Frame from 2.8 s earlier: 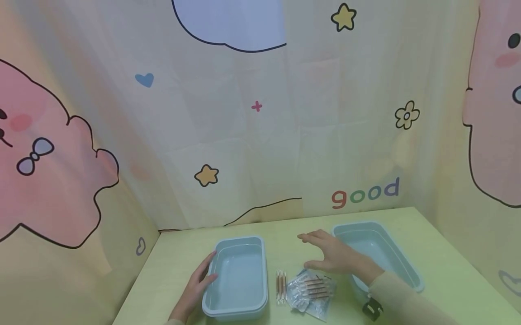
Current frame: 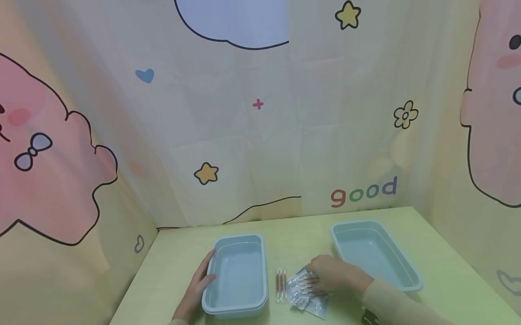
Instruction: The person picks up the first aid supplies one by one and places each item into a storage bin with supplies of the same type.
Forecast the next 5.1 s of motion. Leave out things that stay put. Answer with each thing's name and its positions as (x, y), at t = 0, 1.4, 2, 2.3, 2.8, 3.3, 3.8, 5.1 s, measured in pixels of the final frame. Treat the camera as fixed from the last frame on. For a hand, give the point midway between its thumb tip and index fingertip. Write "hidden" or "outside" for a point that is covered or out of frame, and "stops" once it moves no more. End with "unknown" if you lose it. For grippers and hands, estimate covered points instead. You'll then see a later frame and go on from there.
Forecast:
clear packet of brown cotton swabs: (313, 282) (314, 284) (314, 282) (313, 280) (311, 278) (308, 274) (302, 268) (292, 256)
right hand: (311, 276) (309, 273) (309, 270) (309, 268) (307, 266) (305, 261) (300, 258) (291, 247)

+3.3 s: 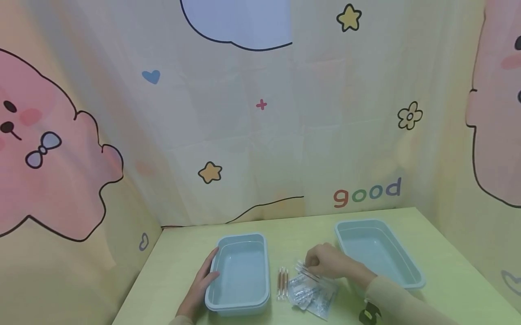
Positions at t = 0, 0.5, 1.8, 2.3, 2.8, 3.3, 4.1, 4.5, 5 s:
clear packet of brown cotton swabs: (310, 274) (304, 267) (294, 256) (292, 255) (290, 255) (283, 254) (274, 253) (270, 254) (268, 254)
right hand: (307, 261) (302, 257) (293, 247) (291, 247) (289, 246) (283, 246) (274, 244) (271, 245) (268, 246)

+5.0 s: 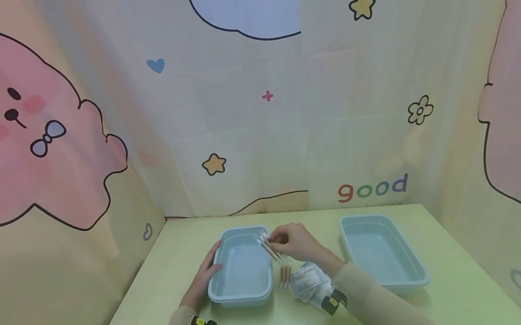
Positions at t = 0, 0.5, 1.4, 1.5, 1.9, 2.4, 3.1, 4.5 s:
clear packet of brown cotton swabs: (271, 248) (269, 249) (262, 251) (262, 251) (261, 251) (257, 252) (254, 255) (237, 281)
right hand: (272, 240) (270, 242) (264, 244) (264, 244) (262, 244) (259, 245) (258, 248) (252, 247)

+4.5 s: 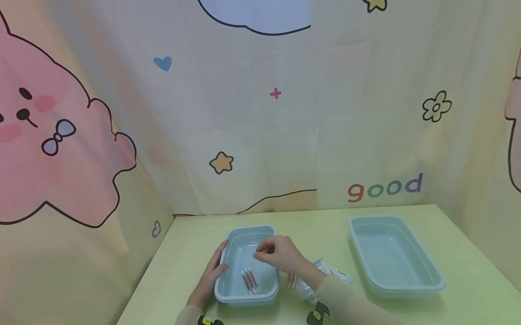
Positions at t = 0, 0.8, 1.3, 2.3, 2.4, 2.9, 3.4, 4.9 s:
right hand: (258, 248) (260, 247) (267, 240) (278, 235) (279, 235) (282, 236) (285, 238) (287, 246)

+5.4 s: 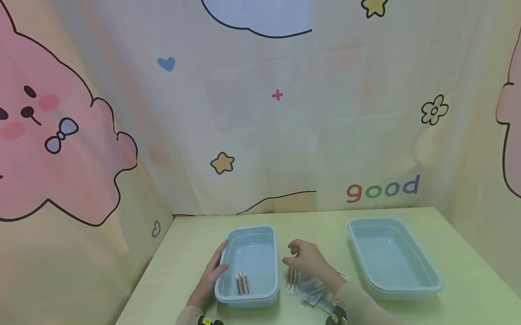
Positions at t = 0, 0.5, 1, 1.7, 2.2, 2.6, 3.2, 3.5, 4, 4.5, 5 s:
right hand: (287, 247) (288, 249) (287, 251) (287, 253) (285, 256) (287, 259) (291, 263) (292, 261) stops

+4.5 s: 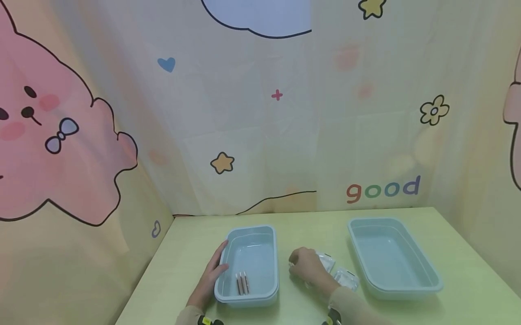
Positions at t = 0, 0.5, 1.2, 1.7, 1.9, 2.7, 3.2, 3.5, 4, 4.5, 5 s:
clear packet of brown cotton swabs: (296, 274) (298, 273) (300, 272) (301, 268) (301, 267) (300, 260) (299, 256) (297, 253) (294, 250) (292, 248) (290, 248)
right hand: (291, 259) (291, 257) (293, 253) (294, 249) (294, 247) (293, 242) (291, 237) (290, 234) (287, 231) (284, 229) (283, 229)

